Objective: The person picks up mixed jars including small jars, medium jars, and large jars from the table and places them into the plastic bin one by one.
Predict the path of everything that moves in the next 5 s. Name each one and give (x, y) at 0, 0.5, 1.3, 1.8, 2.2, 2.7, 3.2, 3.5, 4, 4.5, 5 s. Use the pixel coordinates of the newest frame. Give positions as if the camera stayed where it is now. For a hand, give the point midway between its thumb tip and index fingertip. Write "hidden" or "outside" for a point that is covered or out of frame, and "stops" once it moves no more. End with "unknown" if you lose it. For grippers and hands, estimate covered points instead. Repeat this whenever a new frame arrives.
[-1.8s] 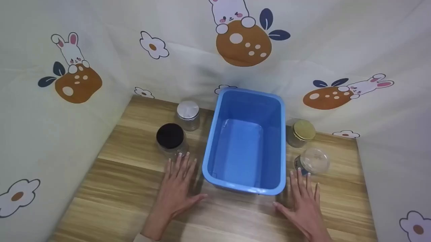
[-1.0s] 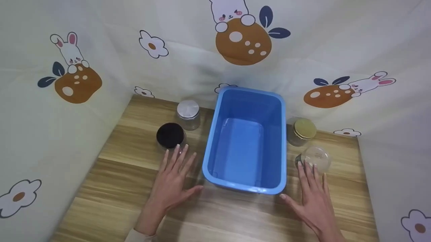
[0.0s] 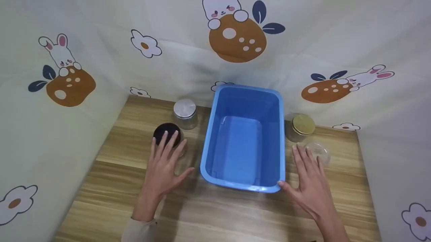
left hand: (187, 156) (184, 147) (170, 137) (168, 135) (167, 133) (164, 135) (165, 138) (165, 138) (165, 135) (166, 133) (168, 130)
right hand: (283, 166) (279, 161) (271, 157) (269, 155) stops

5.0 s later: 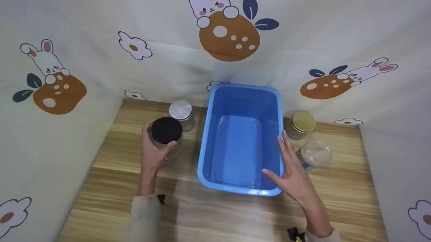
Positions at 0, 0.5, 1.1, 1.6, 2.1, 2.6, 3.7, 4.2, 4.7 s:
clear jar with black lid: (166, 138) (168, 134) (172, 130) (176, 123) (182, 119) (187, 113) (203, 99) (210, 91) (222, 90)
left hand: (163, 134) (167, 130) (170, 127) (176, 119) (182, 114) (190, 109) (213, 94) (222, 87) (238, 88)

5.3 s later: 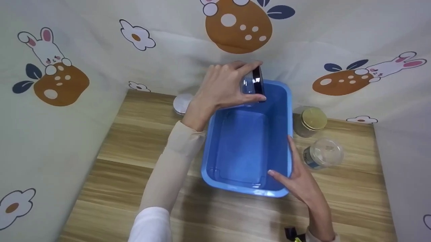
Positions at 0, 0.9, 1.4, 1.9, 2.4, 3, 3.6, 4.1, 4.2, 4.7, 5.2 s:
clear jar with black lid: (241, 84) (260, 89) (260, 97) (260, 100) (258, 105) (254, 107) (252, 108) (252, 111) (251, 112) (249, 116) (248, 118)
left hand: (261, 83) (282, 88) (284, 98) (281, 103) (279, 108) (275, 111) (274, 111) (272, 114) (271, 115) (271, 119) (271, 119)

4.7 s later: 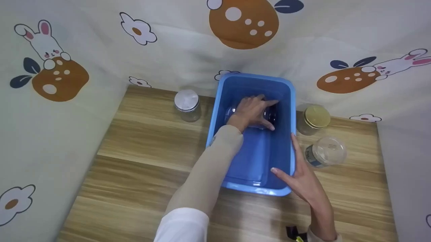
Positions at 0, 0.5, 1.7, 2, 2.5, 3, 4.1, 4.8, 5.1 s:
left hand: (273, 116) (274, 117) (278, 113) (284, 103) (294, 99) (307, 94) (298, 83) (279, 82) (271, 80)

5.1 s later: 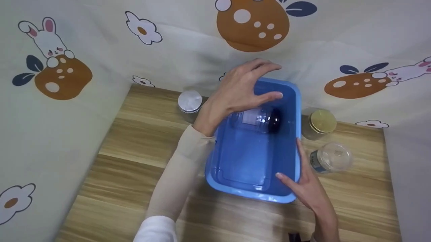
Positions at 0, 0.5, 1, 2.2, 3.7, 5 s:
left hand: (279, 84) (257, 80) (235, 79) (208, 88) (194, 99) (188, 102)

